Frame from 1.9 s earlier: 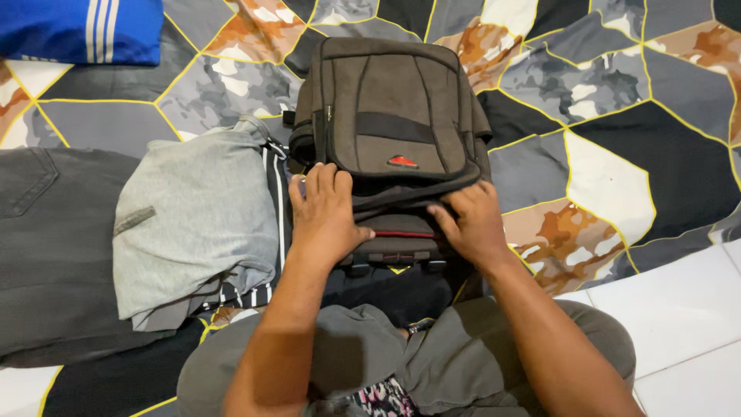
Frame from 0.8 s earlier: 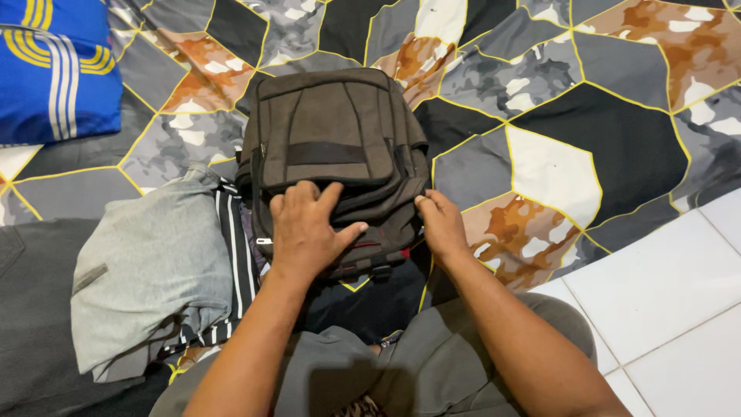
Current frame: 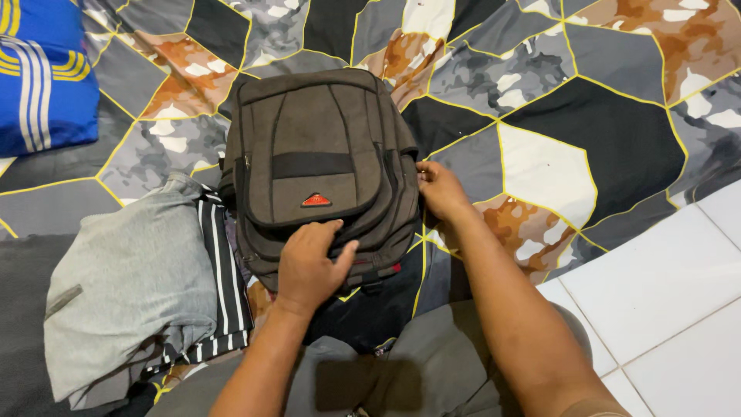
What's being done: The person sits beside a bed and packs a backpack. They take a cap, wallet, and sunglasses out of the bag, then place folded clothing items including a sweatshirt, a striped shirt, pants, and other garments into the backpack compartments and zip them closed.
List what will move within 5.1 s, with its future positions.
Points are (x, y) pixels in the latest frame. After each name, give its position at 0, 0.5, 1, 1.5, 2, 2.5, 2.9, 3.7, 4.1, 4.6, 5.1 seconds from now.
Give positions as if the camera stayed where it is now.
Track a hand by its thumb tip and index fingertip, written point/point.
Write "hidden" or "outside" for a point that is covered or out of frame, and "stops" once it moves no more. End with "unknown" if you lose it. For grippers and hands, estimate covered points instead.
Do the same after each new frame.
left hand: (355, 241)/(341, 222) (400, 243)/(382, 206) (391, 210)/(377, 210) (403, 214)/(392, 198) (428, 206)/(418, 208) (417, 209)/(408, 205) (416, 206)/(410, 207) (400, 221)/(394, 223) (388, 235)/(384, 236) (358, 248)/(356, 246) (353, 244)/(348, 243)
right hand: (412, 177)/(410, 165) (425, 164)/(423, 158) (427, 174)/(433, 170) (427, 191)/(429, 183) (426, 193)/(420, 189) (424, 198)/(416, 194) (420, 198)/(408, 188) (417, 198)/(405, 182) (420, 191)/(411, 182) (412, 183)/(414, 174) (385, 210)/(379, 186)

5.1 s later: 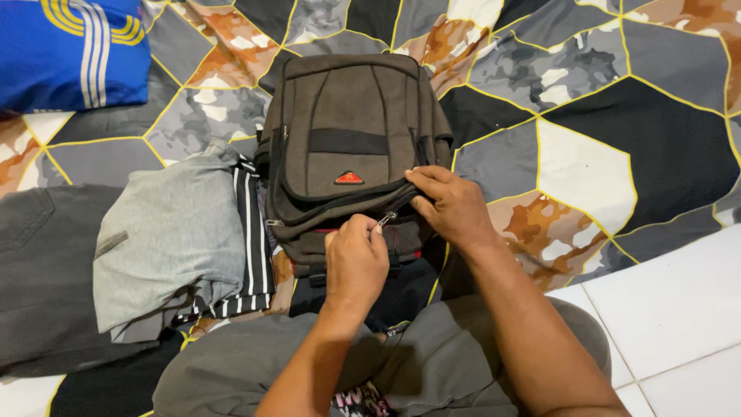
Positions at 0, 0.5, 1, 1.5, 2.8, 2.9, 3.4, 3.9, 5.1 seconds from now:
brown backpack with red logo: (353, 160) (356, 159) (357, 157) (359, 153) (360, 157) (360, 158) (360, 161) (375, 162) (386, 136)
left hand: (376, 227)/(372, 225) (362, 230)/(358, 232) (321, 232)/(319, 233) (300, 231)/(296, 231) (283, 183)/(278, 185) (285, 177)/(279, 178) (307, 178)/(302, 150) (296, 104)/(286, 101) (329, 155)/(325, 131)
right hand: (412, 196)/(408, 172) (415, 198)/(414, 168) (429, 192)/(426, 156) (417, 192)/(410, 169) (428, 178)/(428, 160) (429, 181)/(427, 162) (433, 170)/(447, 137) (446, 171)/(461, 168) (501, 161)/(495, 131)

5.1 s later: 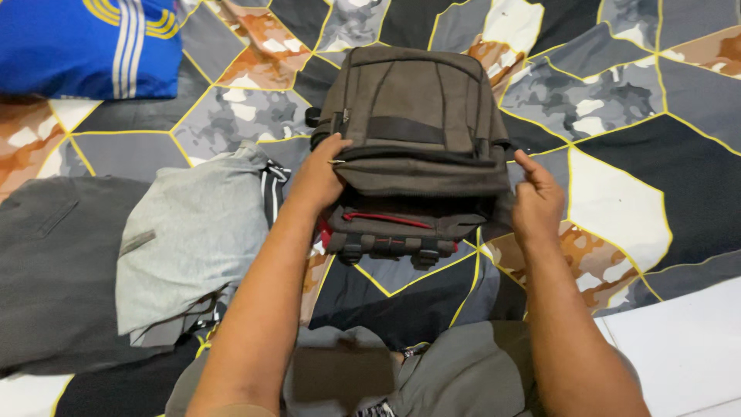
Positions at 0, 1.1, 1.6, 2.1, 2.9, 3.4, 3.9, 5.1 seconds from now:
light grey sweatshirt: (191, 240) (221, 229) (221, 222) (242, 199) (399, 170) (387, 171) (393, 189) (426, 196)
left hand: (350, 164)/(348, 140) (201, 221)/(161, 230) (204, 210)/(175, 197) (213, 169)/(199, 140) (372, 254)/(373, 180) (333, 169)/(344, 162) (353, 182)/(357, 174) (374, 213)/(371, 184)
right hand: (522, 185)/(518, 154) (453, 196)/(459, 180) (304, 231)/(302, 225) (313, 191)/(289, 192) (426, 184)/(410, 177) (423, 180)/(404, 166) (443, 179)/(418, 175) (482, 210)/(436, 176)

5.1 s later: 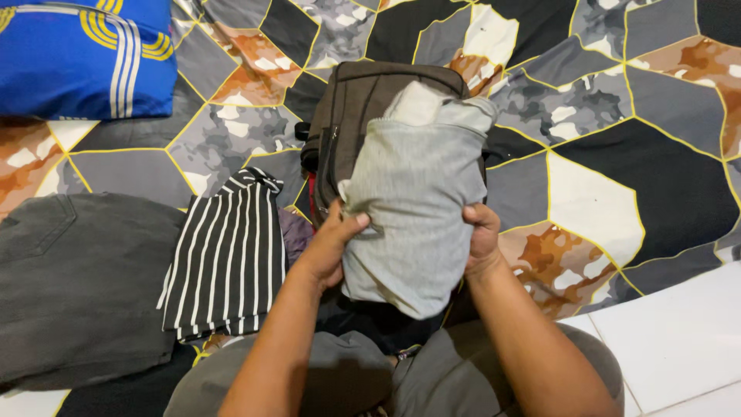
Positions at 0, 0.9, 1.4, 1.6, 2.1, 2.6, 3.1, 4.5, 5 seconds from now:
brown backpack with red logo: (391, 153) (391, 153) (391, 153) (391, 153) (391, 153) (391, 153) (391, 153) (409, 167) (406, 162)
light grey sweatshirt: (413, 203) (392, 197) (415, 188) (415, 179) (436, 170) (461, 167) (477, 158) (398, 175) (386, 157)
left hand: (364, 221)/(361, 193) (353, 188)/(390, 192) (396, 211)/(380, 173) (412, 238)/(414, 189) (431, 246)/(409, 163) (445, 251)/(438, 176) (467, 250)/(444, 162) (374, 81)/(365, 84) (369, 64)/(358, 72)
right hand: (468, 214)/(423, 184) (451, 198)/(406, 188) (452, 224)/(411, 196) (454, 213)/(419, 192) (431, 199)/(409, 192) (459, 192)/(436, 195) (474, 184)/(457, 183) (421, 202)/(423, 144) (397, 155)/(385, 131)

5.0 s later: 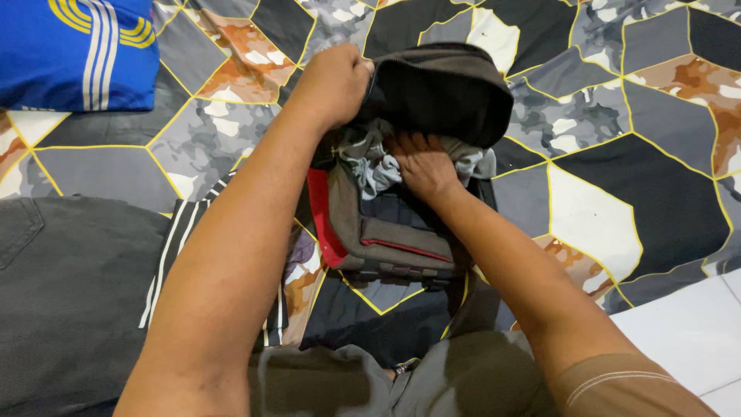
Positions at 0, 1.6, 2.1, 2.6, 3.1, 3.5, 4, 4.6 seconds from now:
brown backpack with red logo: (405, 168) hidden (402, 153) (404, 152) (406, 153) (404, 156) (401, 154) (398, 159)
right hand: (394, 159)/(382, 134) (387, 162)/(386, 136) (373, 148)/(379, 138) (400, 139)/(402, 124) (345, 138)/(347, 119) (363, 144)/(370, 136) (373, 145)/(372, 128) (399, 154)/(403, 122)

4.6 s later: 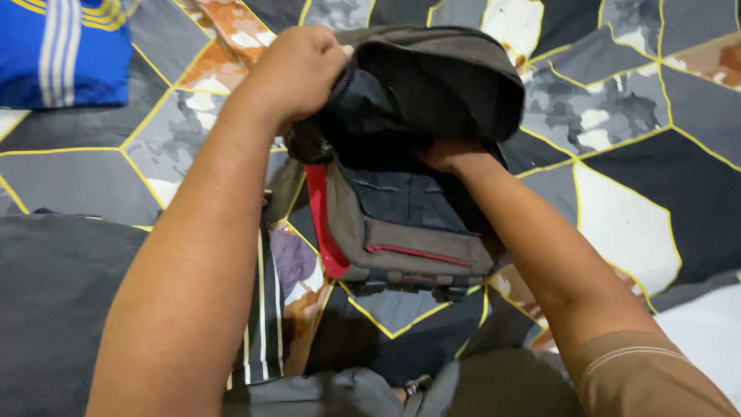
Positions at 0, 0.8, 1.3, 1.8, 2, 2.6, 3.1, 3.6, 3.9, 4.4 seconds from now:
black and white striped shirt: (262, 319) (262, 319) (262, 319) (262, 319) (262, 319) (194, 300) (198, 274) (202, 221) (272, 222) (466, 241)
left hand: (346, 50)/(332, 64) (354, 78)/(339, 92) (365, 193)/(359, 180) (366, 221)/(361, 205) (354, 224)/(351, 201) (298, 256)/(236, 226) (240, 233)/(228, 218) (151, 198)/(164, 157) (205, 185)/(224, 143) (331, 195)/(353, 144)
right hand: (405, 145)/(409, 109) (399, 159)/(411, 135) (416, 211)/(416, 188) (418, 244)/(424, 233) (425, 241)/(431, 237) (399, 243)/(405, 214) (397, 250)/(402, 217) (391, 249)/(396, 217) (393, 237)/(391, 216) (431, 213)/(398, 201)

